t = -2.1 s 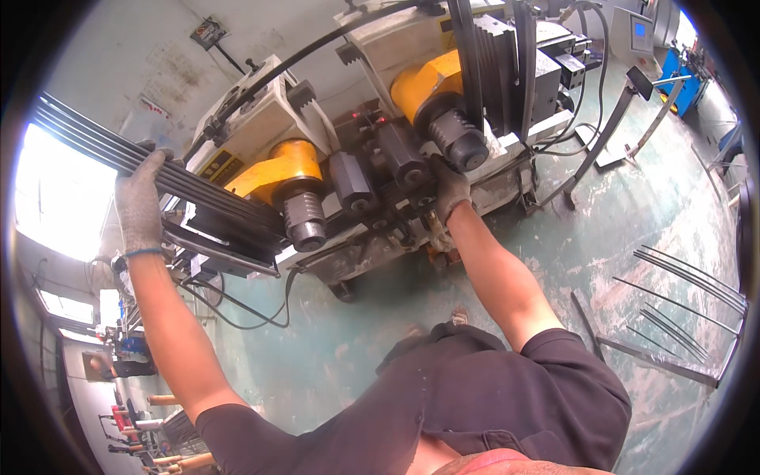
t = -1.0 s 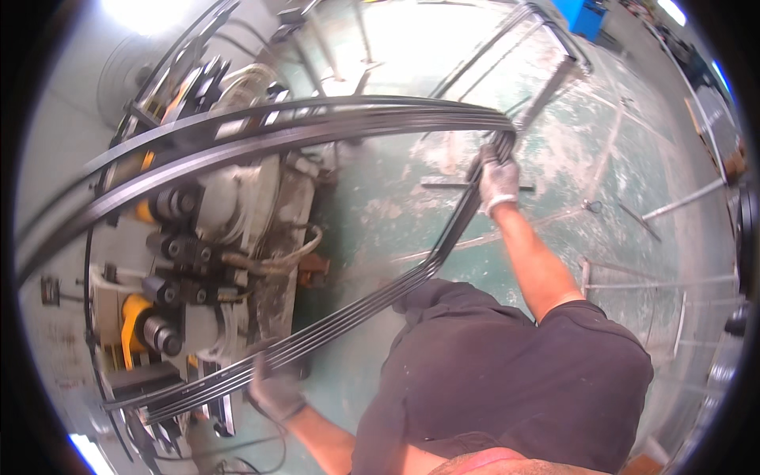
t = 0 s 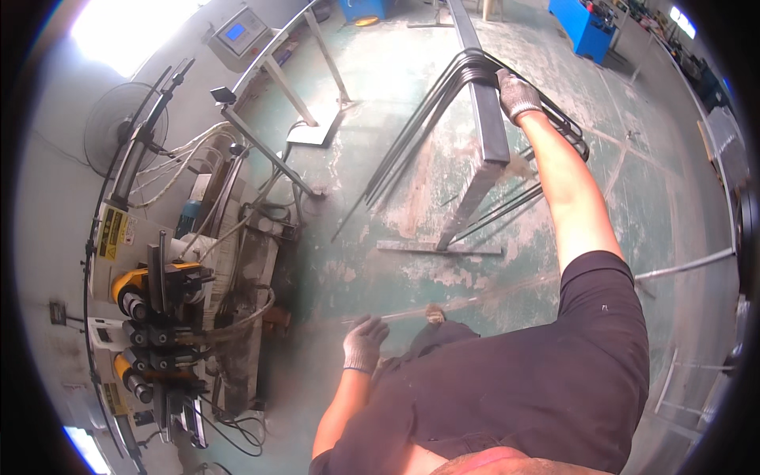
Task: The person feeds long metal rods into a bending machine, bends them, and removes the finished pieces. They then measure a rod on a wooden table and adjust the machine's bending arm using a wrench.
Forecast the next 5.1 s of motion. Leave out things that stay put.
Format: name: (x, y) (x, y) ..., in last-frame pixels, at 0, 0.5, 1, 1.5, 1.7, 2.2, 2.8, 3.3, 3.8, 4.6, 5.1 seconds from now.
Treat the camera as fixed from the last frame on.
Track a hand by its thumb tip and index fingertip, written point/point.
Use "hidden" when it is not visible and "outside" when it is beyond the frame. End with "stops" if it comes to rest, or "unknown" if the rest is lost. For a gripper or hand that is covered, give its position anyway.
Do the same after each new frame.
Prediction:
bundle of bent metal rods: (487, 68) (471, 56) (471, 56) (471, 56) (471, 56) hidden hidden hidden hidden hidden hidden
single U-shaped metal rod: hidden hidden (469, 253) (297, 336) (272, 346) (235, 311) (245, 450) outside outside outside outside
green and silver tape measure: hidden hidden hidden hidden hidden hidden (118, 382) outside outside outside outside
left hand: (364, 320)/(367, 312) (341, 339)/(341, 334) (304, 319)/(320, 314) (261, 363)/(259, 362) (257, 384)/(257, 383) (245, 395)/(250, 403) outside outside outside outside unknown
right hand: (506, 81)/(505, 78) (516, 86)/(514, 76) (386, 229)/(374, 215) (250, 365)/(244, 361) (155, 307)/(149, 301) (101, 186)/(105, 176) (121, 393)/(120, 390) outside outside outside outside

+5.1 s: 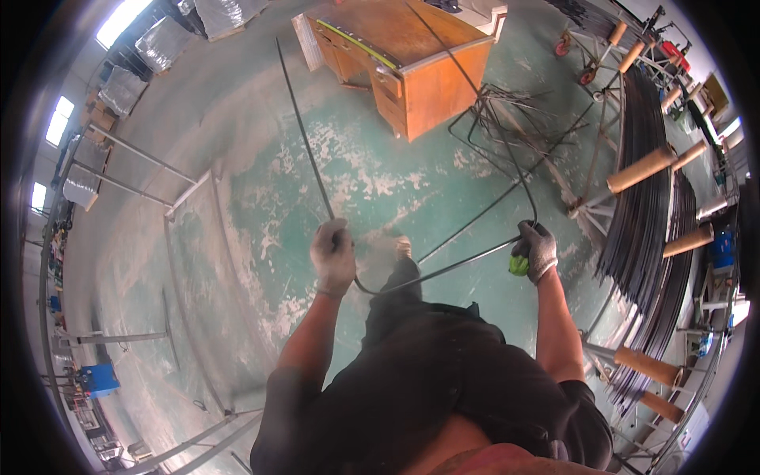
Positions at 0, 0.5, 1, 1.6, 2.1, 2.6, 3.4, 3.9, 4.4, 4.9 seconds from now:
single U-shaped metal rod: (449, 268) (448, 127) (446, 70) (444, 69) (445, 69) (449, 72) (469, 12) (437, 38) (440, 69) (444, 71)
green and silver tape measure: (519, 265) (508, 131) (491, 75) hidden hidden (496, 69) (486, 1) hidden hidden hidden
left hand: (341, 232)/(344, 225) (371, 103)/(372, 101) (396, 63)/(390, 64) (424, 78)/(422, 77) (426, 82)/(425, 80) (428, 82)/(426, 81) (418, 37)/(417, 41) (385, 32)/(387, 35) (392, 66)/(386, 65) (421, 82)/(420, 79)
right hand: (522, 224)/(519, 226) (504, 102)/(504, 109) (475, 57)/(480, 63) (464, 57)/(467, 60) (466, 59)/(469, 60) (475, 56)/(482, 59) outside (429, 45)/(429, 48) (452, 60)/(452, 60) (475, 65)/(474, 63)

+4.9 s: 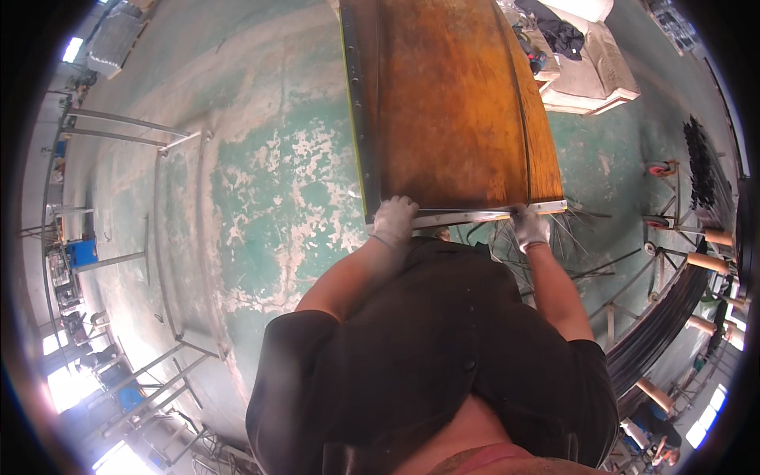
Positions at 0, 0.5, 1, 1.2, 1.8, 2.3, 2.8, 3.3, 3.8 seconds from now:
green and silver tape measure: hidden hidden hidden hidden (534, 232) (532, 231) (533, 230) (530, 230) (510, 212)
right hand: (510, 218)/(513, 209) (515, 211)/(517, 206) (511, 203)/(516, 200) (515, 198)/(521, 197) (528, 195)/(536, 196) (527, 195)/(534, 196) (527, 193)/(535, 198) (526, 194)/(534, 196) (539, 178)/(526, 183)

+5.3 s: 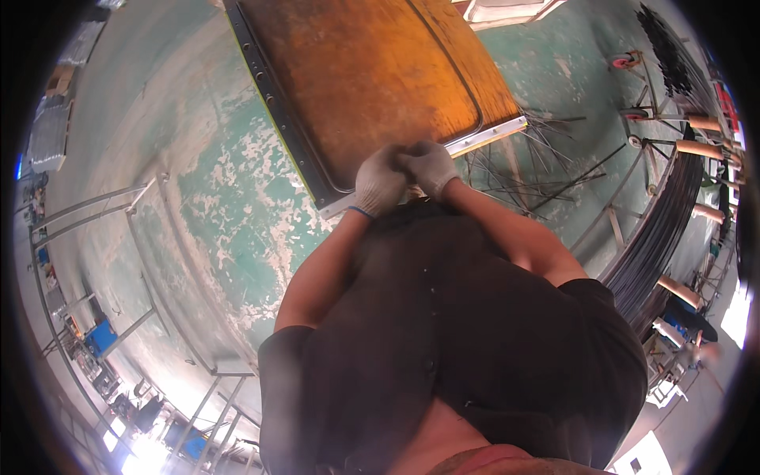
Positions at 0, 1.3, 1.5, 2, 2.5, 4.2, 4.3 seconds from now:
green and silver tape measure: (406, 162) (303, 202) (305, 203) (307, 201) (307, 200) (301, 203) (299, 203)
left hand: (407, 169)/(402, 150) (317, 196)/(308, 206) (317, 198)/(309, 206) (318, 196)/(310, 204) (316, 196)/(310, 202) (311, 195)/(309, 202) (310, 196)/(307, 203)
right hand: (398, 157)/(403, 158) (490, 109)/(498, 112) (494, 108)/(499, 110) (493, 107)/(497, 112) (494, 107)/(502, 109) (491, 119)/(497, 111) (492, 118)/(497, 111)

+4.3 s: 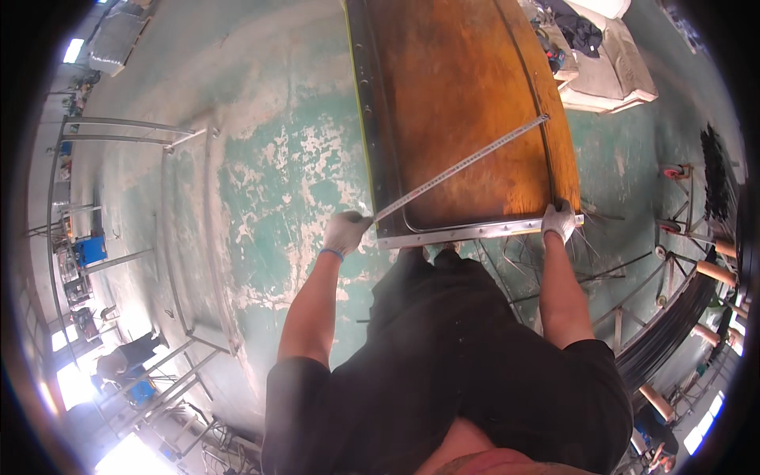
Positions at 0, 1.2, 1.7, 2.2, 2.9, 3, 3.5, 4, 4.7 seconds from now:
green and silver tape measure: (357, 222) (276, 133) (294, 58) (293, 38) (303, 30) (302, 29) (304, 31) (323, 26) (320, 48)
left hand: (371, 220)/(363, 224) (285, 125)/(284, 133) (302, 54)/(298, 61) (302, 36)/(296, 43) (312, 27)/(306, 34) (311, 27)/(304, 34) (313, 28)/(308, 35) (333, 25)/(330, 31) (331, 51)/(326, 59)
right hand: (553, 205)/(559, 199) (421, 174)/(443, 168) (398, 13)/(394, 19) (487, 29)/(516, 28) (497, 42)/(526, 42) stops

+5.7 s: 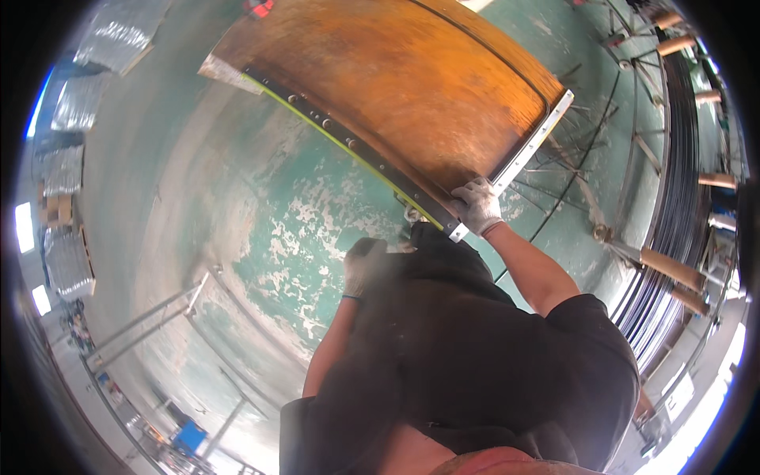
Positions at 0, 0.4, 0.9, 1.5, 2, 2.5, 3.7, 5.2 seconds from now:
single U-shaped metal rod: (519, 148) (510, 155) (491, 156) (502, 143) (530, 173) (506, 151) (506, 159) (501, 159)
green and silver tape measure: (366, 249) (383, 268) (432, 264) (437, 254) (421, 244) (421, 252) (429, 251) (483, 119)
left hand: (379, 239)/(378, 244) (395, 264)/(395, 268) (450, 254)/(450, 258) (458, 246)/(457, 249) (445, 241)/(444, 244) (442, 250)/(440, 252) (449, 245)/(450, 249) (447, 207)/(433, 209)
right hand: (456, 203)/(456, 195) (458, 205)/(455, 201) (528, 108)/(533, 88) (540, 79)/(538, 83) (562, 104)/(547, 87) (465, 189)/(459, 183) (466, 204)/(460, 199) (520, 90)/(515, 80)

